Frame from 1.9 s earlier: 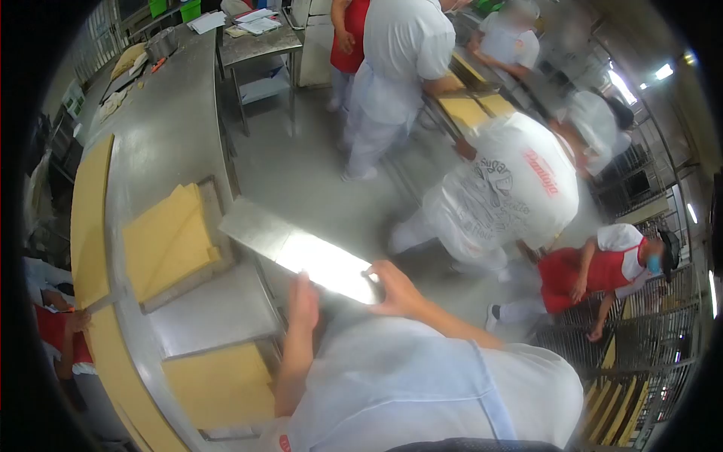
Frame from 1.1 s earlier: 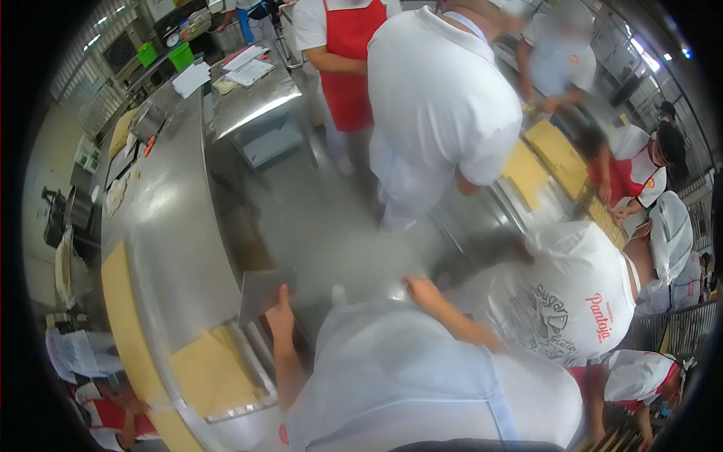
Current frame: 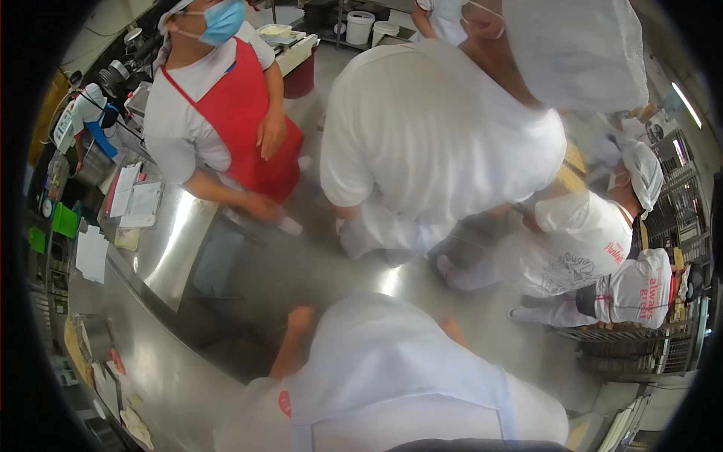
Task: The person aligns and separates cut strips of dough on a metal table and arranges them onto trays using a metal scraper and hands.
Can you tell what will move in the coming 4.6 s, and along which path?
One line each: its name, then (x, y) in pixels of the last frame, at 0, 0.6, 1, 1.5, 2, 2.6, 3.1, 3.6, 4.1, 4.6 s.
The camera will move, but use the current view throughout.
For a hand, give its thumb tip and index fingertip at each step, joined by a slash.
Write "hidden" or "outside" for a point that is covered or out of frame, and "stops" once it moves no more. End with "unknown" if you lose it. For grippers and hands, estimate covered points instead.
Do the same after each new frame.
long metal scraper: (325, 304) (323, 301) (354, 307) (400, 313) (415, 353) (441, 418) (533, 437) (530, 439) (545, 432) (561, 422)
left hand: (314, 313)/(313, 311) (311, 321)/(304, 320) (324, 324)/(315, 323) (394, 336)/(382, 337) (408, 354)/(402, 356) (459, 402)/(448, 397) (539, 436)/(530, 431) outside outside (555, 444)/(552, 444)
right hand: (437, 323)/(437, 322) (422, 310)/(424, 310) (437, 304)/(436, 308) (498, 319)/(494, 316) (514, 331)/(510, 328) (538, 346)/(531, 333) (554, 394)/(547, 407) (556, 403)/(549, 415) (570, 408)/(566, 414) (580, 393)/(573, 407)

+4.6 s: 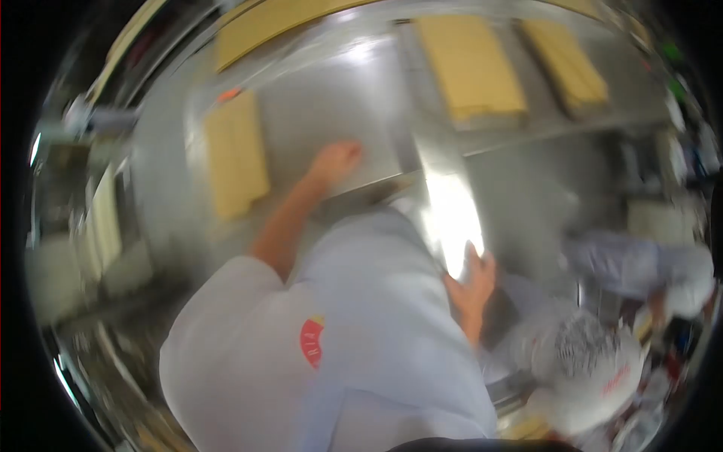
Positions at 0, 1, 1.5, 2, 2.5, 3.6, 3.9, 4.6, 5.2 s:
long metal scraper: (450, 203) (303, 258) (281, 262) (279, 261) (280, 263) (288, 259) (272, 257) (272, 249) (264, 218)
left hand: (357, 153)/(356, 151) (247, 212)/(242, 189) (243, 214)/(238, 190) (240, 216)/(241, 202) (239, 214)/(246, 208) (257, 161)/(260, 142) (255, 201)/(260, 184) (263, 195)/(269, 187) (254, 142)/(261, 138)
right hand: (449, 275)/(471, 244) (326, 322)/(323, 294) (287, 328)/(288, 302) (283, 330)/(284, 304) (284, 329)/(285, 304) (286, 325)/(290, 303) (276, 316)/(278, 291) (274, 314)/(277, 287) (263, 256)/(268, 232)

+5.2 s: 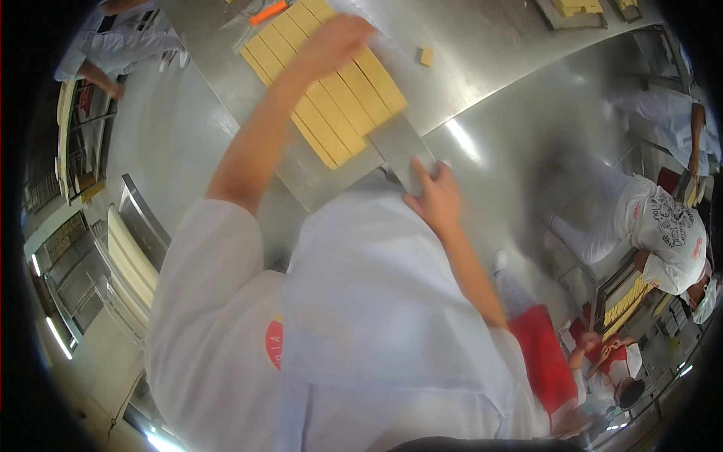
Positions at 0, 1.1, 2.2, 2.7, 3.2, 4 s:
long metal scraper: (398, 145) (386, 137) (386, 126) (370, 133) (405, 176) (421, 164)
bunch of three dough strips: (352, 75) (352, 75) (335, 54) (324, 60) (364, 97) (383, 96)
left hand: (361, 41)/(372, 34) (373, 40)/(380, 26) (310, 9)/outside (299, 11)/(291, 0) (338, 30)/(328, 16) (425, 139)/(447, 130)
right hand: (409, 196)/(415, 160) (390, 170)/(399, 132) (391, 156)/(398, 118) (376, 155)/(381, 116) (406, 192)/(422, 167) (412, 188)/(431, 166)

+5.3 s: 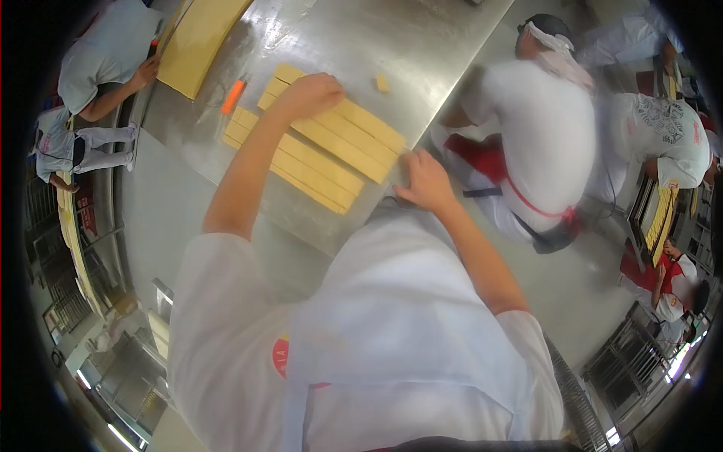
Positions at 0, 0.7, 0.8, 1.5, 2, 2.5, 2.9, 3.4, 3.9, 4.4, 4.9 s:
long metal scraper: (396, 172) (397, 174) (399, 176) (443, 180) (498, 67) outside outside outside outside (571, 16) (585, 19)
bunch of three dough strips: (333, 122) (339, 125) (341, 127) (362, 129) (397, 34) outside outside outside outside outside outside
left hand: (338, 98)/(338, 95) (312, 69)/(279, 65) (314, 71)/(283, 67) (339, 70)/(294, 61) outside outside outside outside outside outside outside
right hand: (399, 186)/(408, 159) (398, 192)/(408, 161) (400, 193)/(409, 162) (455, 192)/(460, 162) (524, 69)/(525, 41) outside outside outside outside (612, 50)/(614, 37) (607, 59)/(615, 51)

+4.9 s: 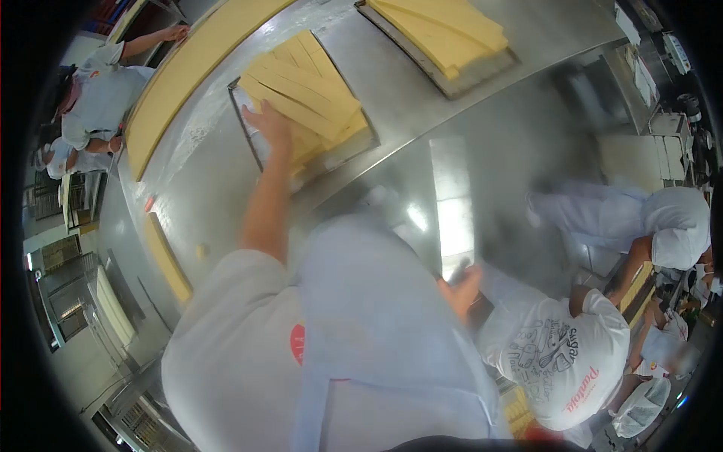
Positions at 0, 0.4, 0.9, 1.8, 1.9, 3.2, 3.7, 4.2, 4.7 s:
long metal scraper: (454, 209) (447, 197) (463, 179) (393, 297) (372, 302) (214, 320) (211, 328) (204, 323) (199, 320)
left hand: (272, 96)/(251, 97) (223, 94)/(219, 95) (251, 40)/(239, 40) (378, 266)/(387, 268) (357, 270)/(363, 273) (181, 293)/(170, 279) (182, 298)/(177, 288) stops
right hand: (442, 276)/(466, 269) (429, 268)/(458, 263) (430, 249)/(461, 245) (366, 351)/(389, 351) (355, 354)/(378, 354) (229, 360)/(221, 346) (224, 365)/(217, 353) (218, 360)/(213, 350) (211, 350)/(206, 339)

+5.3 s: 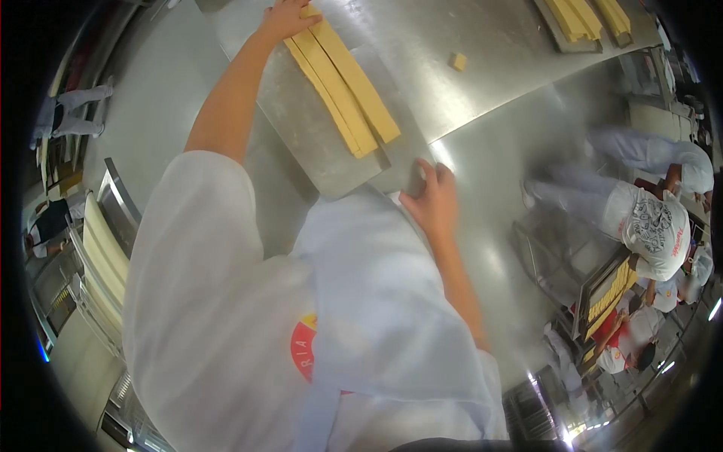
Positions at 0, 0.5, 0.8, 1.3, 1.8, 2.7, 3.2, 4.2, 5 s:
long metal scraper: (371, 119) (443, 56) (559, 71) (619, 66) (606, 27) (620, 94) (630, 129) (640, 109) (648, 98)
single dough strip: (354, 77) (439, 48) (553, 61) (612, 59) (612, 17) (607, 12) stops
small square dough piece: (459, 61) (459, 61) (459, 61) (459, 61) (459, 61) (459, 61) (462, 47) (470, 20) hidden
left hand: (317, 21)/outside outside outside (595, 14)/outside (599, 12)/outside (608, 45)/(599, 18) outside (577, 40)/(564, 29) (629, 53)/(632, 49)
right hand: (406, 192)/(420, 160) (487, 132)/(507, 111) (587, 144)/(603, 130) (638, 119)/(646, 113) (620, 66)/(627, 61) (636, 141)/(642, 133) (634, 166)/(644, 168) (637, 154)/(647, 150) (647, 123)/(654, 130)

